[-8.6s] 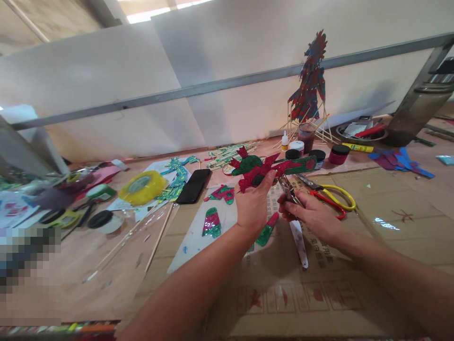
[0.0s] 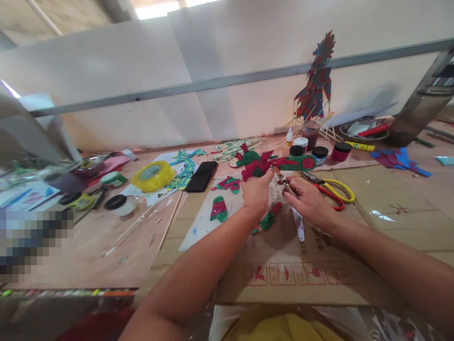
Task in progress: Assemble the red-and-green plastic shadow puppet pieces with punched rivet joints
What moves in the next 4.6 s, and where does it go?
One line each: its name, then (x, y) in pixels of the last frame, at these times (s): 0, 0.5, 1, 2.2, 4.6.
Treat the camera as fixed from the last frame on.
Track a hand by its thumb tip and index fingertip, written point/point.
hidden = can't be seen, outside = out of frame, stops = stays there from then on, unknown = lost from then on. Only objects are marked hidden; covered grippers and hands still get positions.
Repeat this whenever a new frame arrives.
red-and-green shadow puppet body: hidden (252, 163) (251, 164) (246, 184) (243, 186)
metal hole punch pliers: (287, 186) (284, 186) (325, 172) (344, 185) (344, 185)
right hand: (285, 194)/(286, 197) (285, 195)/(284, 198) (325, 176)/(342, 183) (287, 169)/(285, 170) unknown

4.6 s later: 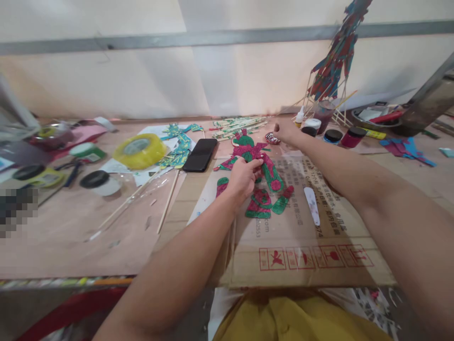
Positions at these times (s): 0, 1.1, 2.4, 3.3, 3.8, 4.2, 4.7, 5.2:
red-and-green shadow puppet body: (257, 167) (268, 167) (267, 192) (270, 206) (270, 206) (270, 206) (262, 181) (269, 175)
narrow red-and-green puppet limb piece: (282, 201) (282, 201) (283, 199) (291, 186) (292, 184) (297, 184) (292, 192) (291, 191)
left hand: (265, 161)/(249, 161) (275, 165)/(262, 162) (274, 173)/(268, 167) (298, 183)/(292, 183) (296, 181)/(293, 176) (286, 163)/(283, 173) (263, 179)/(255, 167) (271, 171)/(261, 164)

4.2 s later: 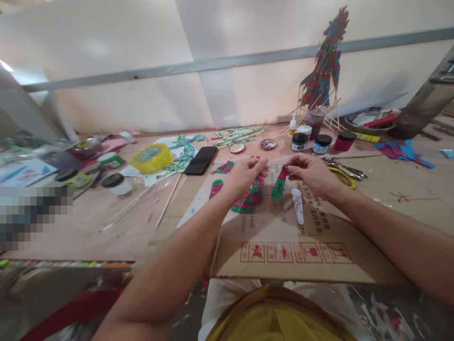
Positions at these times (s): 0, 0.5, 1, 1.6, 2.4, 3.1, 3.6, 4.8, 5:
red-and-green shadow puppet body: (250, 192) (253, 183) (258, 178) (268, 169) (273, 166) (263, 165) (264, 163) (268, 162) (268, 164)
narrow red-and-green puppet limb piece: (279, 184) (278, 192) (279, 192) (279, 191) (281, 180) (289, 185) (285, 183) stops
left hand: (269, 164)/(269, 174) (254, 182)/(248, 171) (262, 174)/(254, 168) (270, 177)/(261, 173) (275, 167)/(273, 165) (279, 164)/(271, 165) (279, 162)/(274, 168) (282, 167)/(282, 173) (284, 167)/(284, 171)
right hand: (282, 171)/(285, 169) (280, 180)/(282, 178) (281, 182)/(280, 180) (282, 180)/(281, 179) (283, 168)/(285, 168) (289, 169)/(290, 168) (286, 168)/(287, 169) stops

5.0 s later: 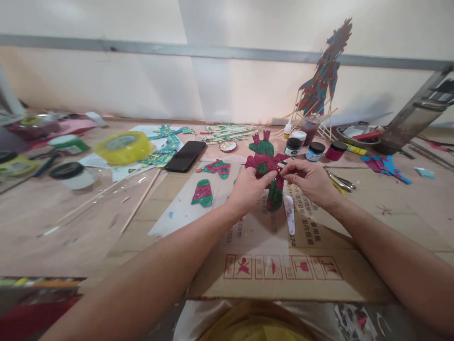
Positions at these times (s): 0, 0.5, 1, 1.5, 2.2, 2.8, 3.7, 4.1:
red-and-green shadow puppet body: (265, 169) (261, 171) (266, 201) (267, 202) (268, 202) (267, 204) (267, 208) (268, 210)
left hand: (280, 174)/(279, 178) (278, 180)/(271, 183) (287, 193)/(285, 185) (286, 195)/(290, 188) (287, 195)/(286, 188) (288, 194)/(283, 188) (289, 196)/(285, 190) (291, 199)/(287, 190)
right hand: (281, 176)/(281, 178) (279, 174)/(286, 173) (286, 180)/(287, 173) (288, 178)/(287, 178) (288, 181)/(285, 179) (289, 182)/(285, 180) (289, 183)/(287, 182) (291, 181)/(289, 183)

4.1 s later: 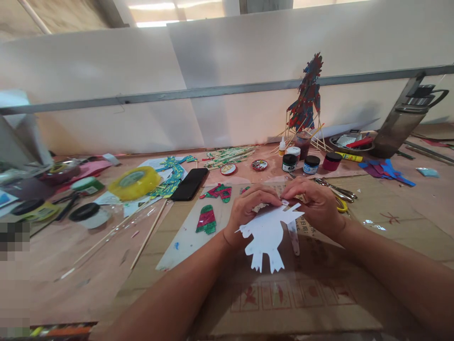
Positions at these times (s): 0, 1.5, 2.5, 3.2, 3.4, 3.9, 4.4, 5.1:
red-and-green shadow puppet body: (267, 232) (264, 223) (260, 197) (273, 190) (276, 192) (272, 183) (265, 186) (262, 182)
narrow red-and-green puppet limb piece: hidden hidden (276, 207) (275, 211) (275, 212) (271, 216) (270, 218) (272, 212)
left hand: (287, 219)/(282, 210) (281, 210)/(278, 202) (280, 199)/(276, 199) (278, 201)/(282, 201) (279, 203)/(283, 199) (278, 199)/(277, 193) (275, 197)/(267, 195) (277, 194)/(274, 192)
right hand: (286, 200)/(285, 202) (287, 200)/(284, 205) (281, 204)/(280, 196) (283, 199)/(277, 200) (282, 201)/(276, 200) (280, 201)/(277, 202) (273, 202)/(272, 200) (275, 193)/(278, 194)

